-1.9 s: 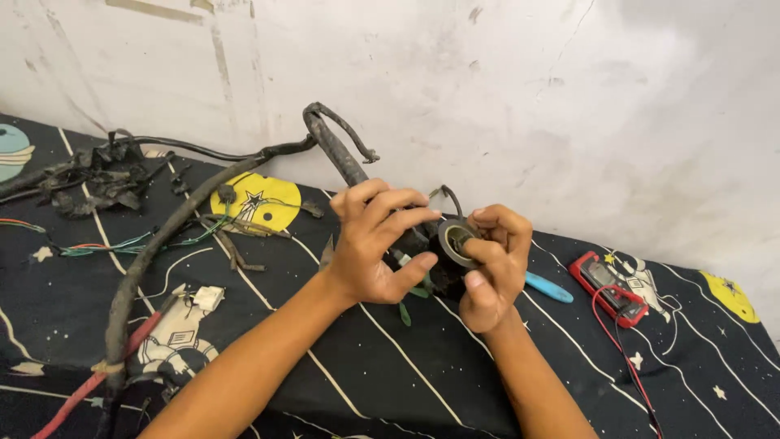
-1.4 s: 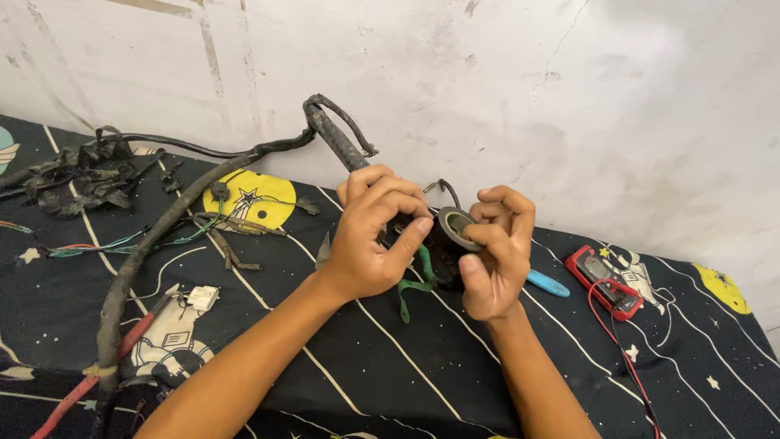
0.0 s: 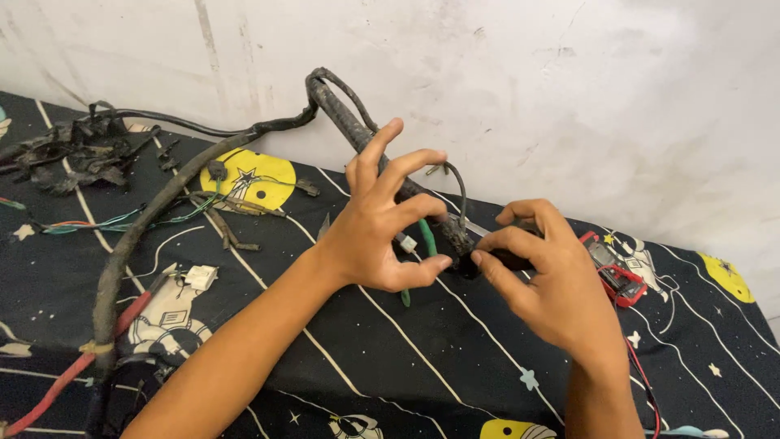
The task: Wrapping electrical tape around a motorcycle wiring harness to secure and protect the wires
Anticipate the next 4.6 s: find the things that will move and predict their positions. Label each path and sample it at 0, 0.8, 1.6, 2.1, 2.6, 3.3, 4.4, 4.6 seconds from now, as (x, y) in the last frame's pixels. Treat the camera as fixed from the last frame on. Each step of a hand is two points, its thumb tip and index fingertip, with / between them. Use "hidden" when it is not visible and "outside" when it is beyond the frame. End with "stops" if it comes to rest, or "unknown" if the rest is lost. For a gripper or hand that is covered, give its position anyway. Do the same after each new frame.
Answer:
black electrical tape roll: (518, 241) (505, 251) (471, 221) (470, 223) (434, 258) (454, 257) (440, 264) (457, 267)
left hand: (446, 258)/(440, 220) (460, 255)/(440, 217) (454, 250)/(441, 218) (457, 245)/(442, 215) (457, 241)/(441, 211) (458, 236)/(441, 207) (432, 218)/(444, 201) (430, 218)/(441, 203)
right hand: (479, 258)/(479, 252) (467, 250)/(476, 239) (469, 231)/(468, 195) (474, 215)/(465, 216) (417, 289)/(446, 225) (432, 258)/(439, 249) (453, 250)/(467, 245) (455, 255)/(485, 245)

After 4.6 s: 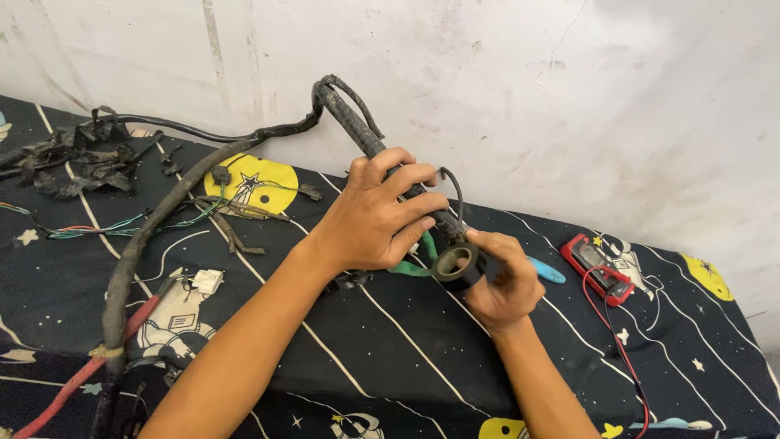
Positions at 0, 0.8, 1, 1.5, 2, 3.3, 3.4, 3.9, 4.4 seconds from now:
black electrical tape roll: (458, 266) (495, 227) (495, 218) (484, 210) (470, 212) (457, 216) (454, 217) (438, 236) (433, 234)
right hand: (456, 254)/(484, 244) (497, 207)/(492, 200) (493, 200)/(491, 178) (476, 196)/(486, 196) (452, 203)/(474, 209) (434, 236)/(471, 200) (427, 243)/(473, 200) (438, 255)/(470, 200) (445, 246)/(454, 210)

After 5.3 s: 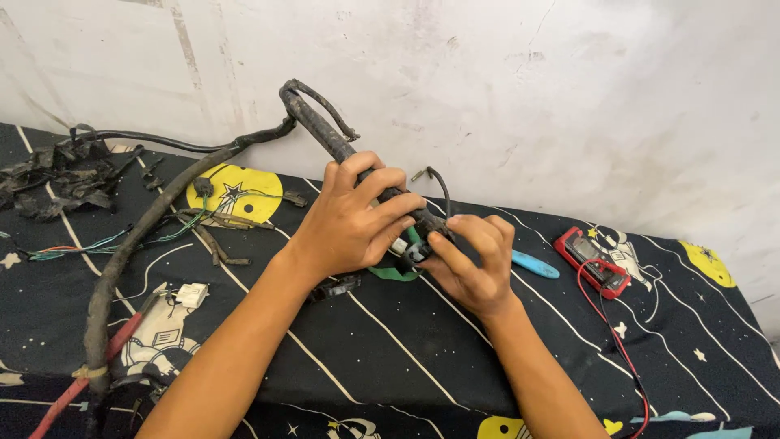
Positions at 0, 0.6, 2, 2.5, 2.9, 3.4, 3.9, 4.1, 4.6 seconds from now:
black electrical tape roll: (418, 254) (414, 264) (469, 237) (466, 213) (451, 220) (429, 252) (428, 244) (423, 248) (424, 255)
black motorcycle wiring harness: (329, 137) (327, 138) (334, 145) (335, 150) (340, 155) (341, 151) (335, 149) (332, 148) (328, 151)
left hand: (414, 216)/(421, 200) (418, 217)/(427, 198) (421, 223)/(426, 206) (423, 228)/(425, 213) (427, 232)/(427, 219) (429, 229)/(433, 213) (426, 224)/(431, 208) (428, 222)/(430, 204) (424, 220)/(423, 209)
right hand: (421, 259)/(432, 238) (423, 267)/(405, 251) (448, 221)/(456, 206) (441, 198)/(438, 206) (432, 216)/(452, 205) (423, 249)/(426, 255) (448, 230)/(428, 206) (492, 239)/(496, 235) (401, 278)/(422, 284)

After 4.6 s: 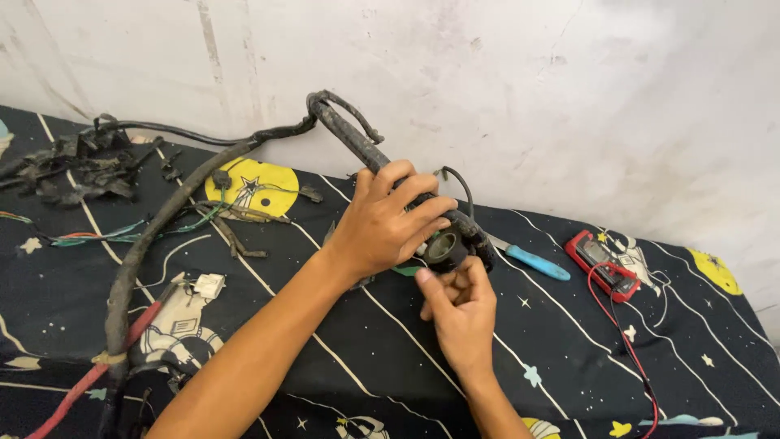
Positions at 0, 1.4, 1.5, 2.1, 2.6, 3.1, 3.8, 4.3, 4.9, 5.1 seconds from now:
black electrical tape roll: (444, 250) (528, 267) (526, 272) (484, 295) (473, 290) (466, 294) (478, 269) (491, 264) (485, 249) (485, 247)
black motorcycle wiring harness: (356, 143) (361, 153) (365, 155) (352, 166) (351, 179) (353, 183) (349, 180) (349, 184) stops
left hand: (448, 214)/(447, 203) (474, 239)/(443, 207) (473, 245)/(464, 207) (461, 250)/(456, 253) (446, 260)/(467, 255) (451, 290)/(441, 291) (445, 307)/(419, 296) (451, 294)/(450, 292) (452, 292)/(425, 275) (463, 295)/(457, 290)
right hand: (421, 272)/(442, 278) (542, 278)/(535, 265) (536, 283)/(532, 268) (488, 307)/(482, 301) (467, 295)/(479, 316) (457, 300)/(461, 308) (505, 260)/(489, 267) (516, 259)/(500, 263) (511, 239)/(490, 247) (511, 237)/(491, 245)

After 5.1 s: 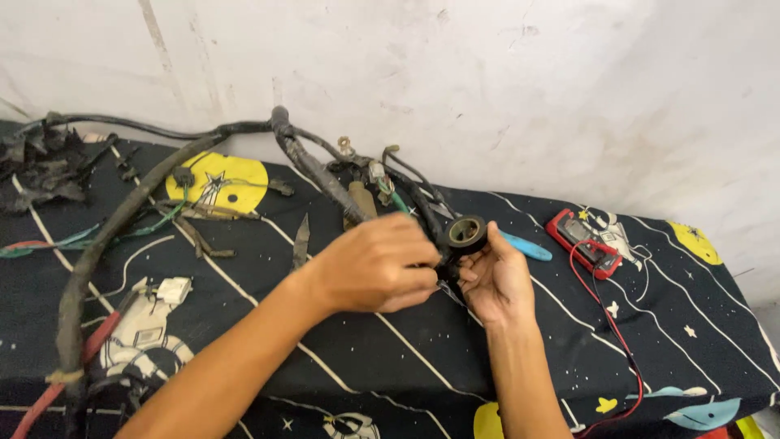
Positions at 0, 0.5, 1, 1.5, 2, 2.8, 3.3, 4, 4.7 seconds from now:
black electrical tape roll: (466, 234) (462, 233) (464, 234) (463, 232) (456, 229) (448, 227) (445, 227) (440, 231) (419, 264)
left hand: (440, 285)/(434, 280) (458, 302)/(469, 261) (415, 274)/(406, 289) (427, 274)/(395, 282) (429, 245)/(411, 245) (420, 220)/(428, 215) (433, 248)/(454, 249) (423, 236)/(422, 232) (420, 229)/(423, 219)
right hand: (491, 223)/(471, 232) (489, 223)/(470, 230) (489, 223)/(470, 232) (491, 220)/(468, 232) (477, 211)/(455, 221) (454, 222)/(464, 210) (455, 220)/(463, 215) (449, 218)/(461, 219) (428, 278)/(425, 245)

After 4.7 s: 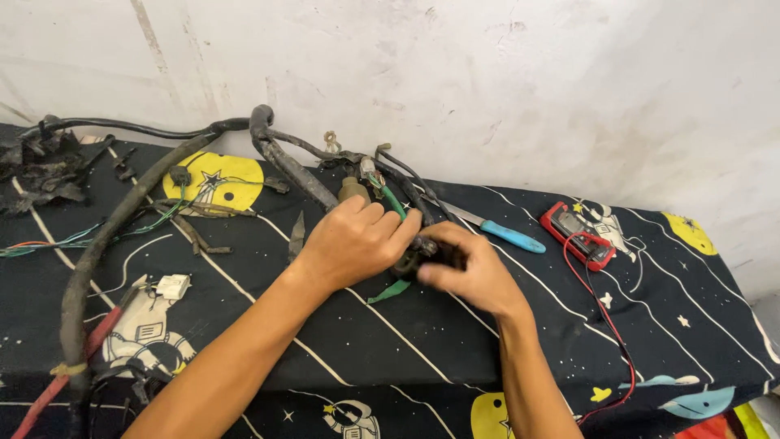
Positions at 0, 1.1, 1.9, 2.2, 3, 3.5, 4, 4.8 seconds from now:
black electrical tape roll: (408, 259) (415, 268) (458, 229) (445, 207) (431, 217) (436, 209) (426, 211) (428, 258)
left hand: (408, 224)/(411, 214) (399, 210)/(389, 228) (399, 211)/(384, 227) (400, 211)/(387, 227) (422, 241)/(398, 223) (430, 236)/(427, 197) (421, 240)/(425, 212) (418, 217)/(426, 188)
right hand: (417, 272)/(414, 240) (431, 271)/(412, 258) (456, 212)/(463, 194) (441, 193)/(443, 184) (425, 221)/(432, 217) (422, 283)/(441, 241) (425, 241)/(413, 253) (440, 271)/(420, 268)

